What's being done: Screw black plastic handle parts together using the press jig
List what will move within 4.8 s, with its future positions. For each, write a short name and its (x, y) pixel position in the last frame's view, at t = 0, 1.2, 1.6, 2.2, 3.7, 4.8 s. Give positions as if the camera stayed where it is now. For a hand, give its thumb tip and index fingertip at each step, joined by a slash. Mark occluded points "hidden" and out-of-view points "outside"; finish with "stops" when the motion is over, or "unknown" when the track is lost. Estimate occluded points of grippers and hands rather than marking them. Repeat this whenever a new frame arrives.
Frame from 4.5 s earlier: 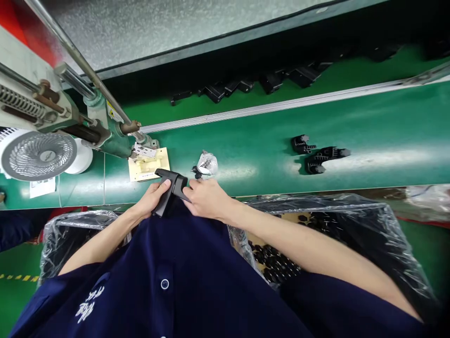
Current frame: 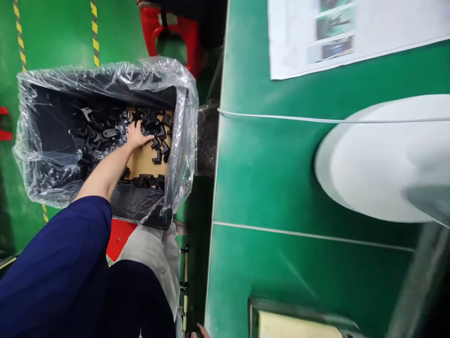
round black plastic knob: hidden (186, 306) (175, 320) outside (164, 322) outside
left hand: (154, 137)/(140, 121) (159, 167)/(159, 159) unknown

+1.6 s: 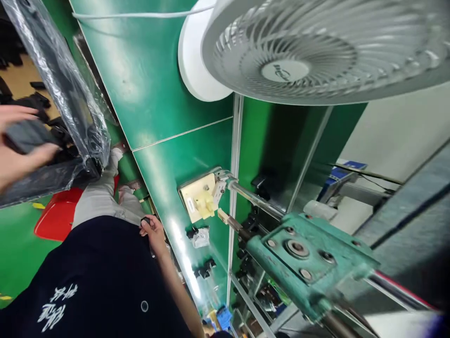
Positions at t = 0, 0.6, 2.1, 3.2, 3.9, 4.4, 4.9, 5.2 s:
round black plastic knob: (146, 223) (152, 233) (141, 231) (171, 246) (200, 330) (214, 324) (227, 319) (218, 308)
black plastic handle bracket: hidden hidden hidden (167, 183) (204, 299) outside (233, 332) (222, 318)
right hand: (142, 220)/(143, 216) (148, 235)/(148, 228) (137, 232)/(138, 227) (175, 261)/(171, 246) outside outside/(233, 328) outside outside/(242, 331)

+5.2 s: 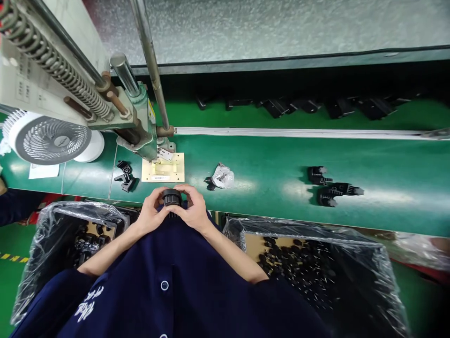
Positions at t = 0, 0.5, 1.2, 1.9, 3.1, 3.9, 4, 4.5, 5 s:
round black plastic knob: (172, 197) (169, 199) (159, 173) stops
black plastic handle bracket: (171, 198) (171, 199) (160, 172) (160, 166) (165, 171) stops
small metal screw: hidden hidden hidden hidden (221, 181) (212, 177) (202, 180) (183, 191) (173, 203)
left hand: (172, 203)/(169, 191) (169, 204)/(168, 190) (157, 176)/(155, 170) (155, 173)/(154, 170) (164, 194)/(166, 195) (172, 186)/(173, 187) (178, 184)/(179, 185) (181, 192)/(184, 191) (171, 201)/(175, 202)
right hand: (166, 204)/(172, 187) (169, 201)/(169, 189) (162, 175)/(161, 166) (158, 171)/(159, 161) (224, 179)/(223, 180) (215, 174)/(214, 176) (205, 174)/(203, 176) (185, 187)/(186, 181) (172, 202)/(169, 195)

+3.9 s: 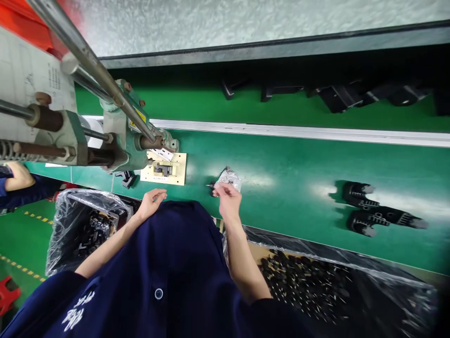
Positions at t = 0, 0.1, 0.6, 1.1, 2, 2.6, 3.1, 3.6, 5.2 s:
small metal screw: (211, 186) (196, 191) (167, 209) (156, 219) (148, 214) (144, 204) (147, 198) hidden hidden
left hand: (164, 193)/(167, 193) (168, 193)/(171, 193) (164, 209)/(169, 207) (153, 217)/(158, 218) (147, 204)/(148, 211) (143, 202)/(142, 205) (146, 197)/(147, 199) (153, 170)/(156, 166) unknown
right hand: (214, 184)/(214, 184) (199, 186)/(198, 186) (167, 207)/(172, 196) (155, 218)/(155, 208) (145, 212)/(149, 213) (141, 202)/(146, 205) (142, 196)/(149, 198) (160, 183)/(166, 185) (186, 194)/(184, 194)

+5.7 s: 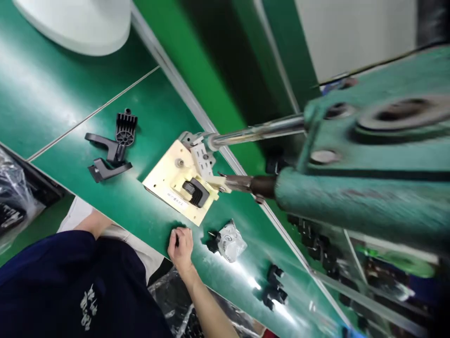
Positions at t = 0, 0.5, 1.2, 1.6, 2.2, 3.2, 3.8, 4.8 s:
small metal screw: hidden hidden (216, 224) (214, 205) (212, 178) (211, 181) (212, 183) (209, 180)
right hand: (175, 232)/(172, 231) (177, 237)/(174, 237) (216, 226)/(210, 226) (212, 196)/(204, 195) (212, 182)/(202, 176) (216, 187)/(201, 176) (216, 186)/(202, 178) (215, 181)/(212, 181)

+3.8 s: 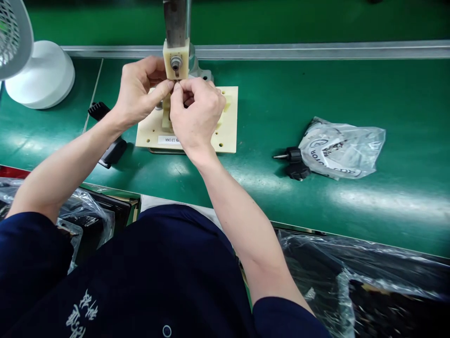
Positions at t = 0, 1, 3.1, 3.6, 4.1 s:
left hand: (179, 81)/(176, 74) (173, 80)/(176, 76) (172, 103)/(173, 87) (152, 116)/(154, 95) (173, 183)/(182, 179)
right hand: (175, 78)/(172, 94) (177, 78)/(177, 83) unknown

